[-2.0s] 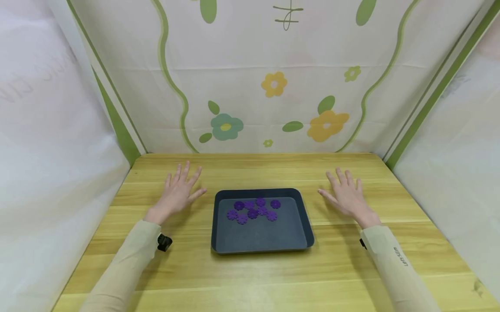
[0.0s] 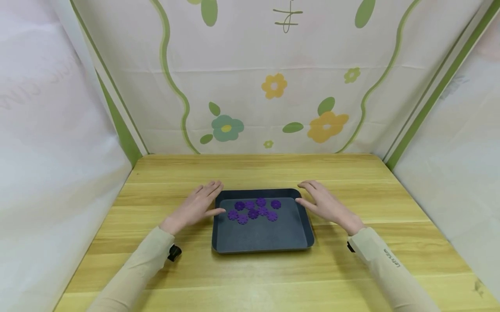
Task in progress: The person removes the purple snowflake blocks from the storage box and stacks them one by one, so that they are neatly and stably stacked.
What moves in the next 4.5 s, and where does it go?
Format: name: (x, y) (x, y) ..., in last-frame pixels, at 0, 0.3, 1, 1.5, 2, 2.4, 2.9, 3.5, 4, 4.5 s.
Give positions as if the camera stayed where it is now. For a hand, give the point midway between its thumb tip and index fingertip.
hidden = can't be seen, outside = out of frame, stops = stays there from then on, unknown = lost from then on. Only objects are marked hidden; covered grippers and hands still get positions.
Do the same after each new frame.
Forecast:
right hand: (298, 194) (294, 196) (287, 196) (284, 197) (281, 201) (279, 203) (278, 206) stops

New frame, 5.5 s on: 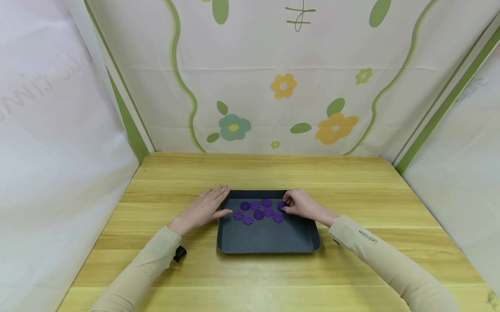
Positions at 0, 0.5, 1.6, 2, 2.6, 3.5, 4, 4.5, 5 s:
dark purple snowflake block: (282, 205) (288, 202) (303, 197) (313, 197) (323, 200) (330, 205) stops
right hand: (284, 207) (289, 203) (307, 200) (316, 201) (327, 204) (334, 209) stops

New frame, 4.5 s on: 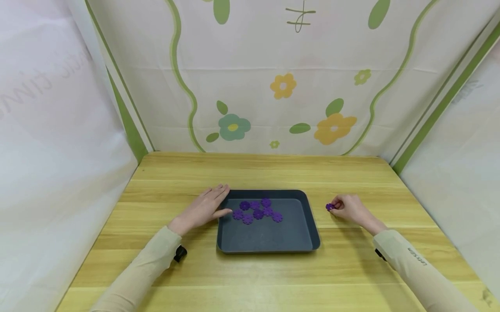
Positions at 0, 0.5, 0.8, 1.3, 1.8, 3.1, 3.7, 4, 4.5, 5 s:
right hand: (333, 210) (333, 210) (333, 207) (326, 201) (319, 201) (298, 206) (289, 210) (285, 213) (282, 217) (280, 218)

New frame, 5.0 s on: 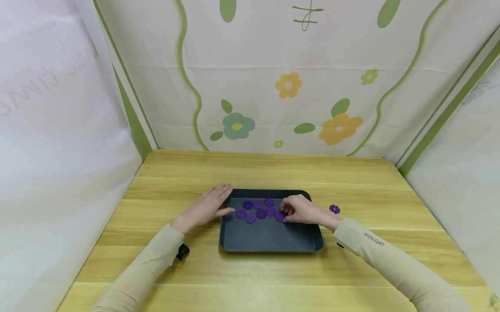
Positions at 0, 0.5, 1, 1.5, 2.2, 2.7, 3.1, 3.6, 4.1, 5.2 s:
purple snowflake block: (280, 217) (280, 217) (279, 216) (280, 216) (280, 216) (281, 216) (279, 229) (278, 245) stops
right hand: (283, 218) (281, 218) (281, 218) (282, 218) (283, 217) (283, 218) (284, 217) (282, 225) (279, 241) (278, 245)

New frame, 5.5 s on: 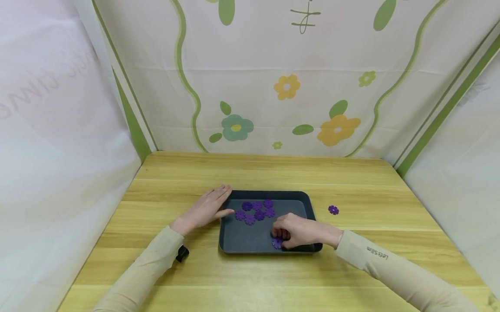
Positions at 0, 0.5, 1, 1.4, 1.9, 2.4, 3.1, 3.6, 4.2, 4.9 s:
purple snowflake block: (277, 243) (282, 231) (295, 217) (303, 211) (312, 206) (322, 203) (331, 203) (334, 206) stops
right hand: (278, 245) (283, 233) (296, 220) (306, 213) (316, 209) (325, 207) (335, 207) (339, 209) stops

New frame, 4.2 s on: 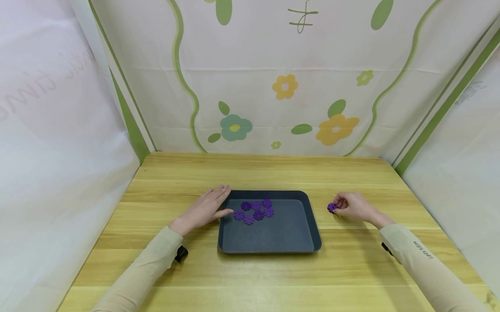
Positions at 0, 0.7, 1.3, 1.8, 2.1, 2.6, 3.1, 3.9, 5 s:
right hand: (336, 210) (336, 211) (338, 209) (332, 205) (324, 204) (313, 204) (302, 204) (286, 207) (272, 214)

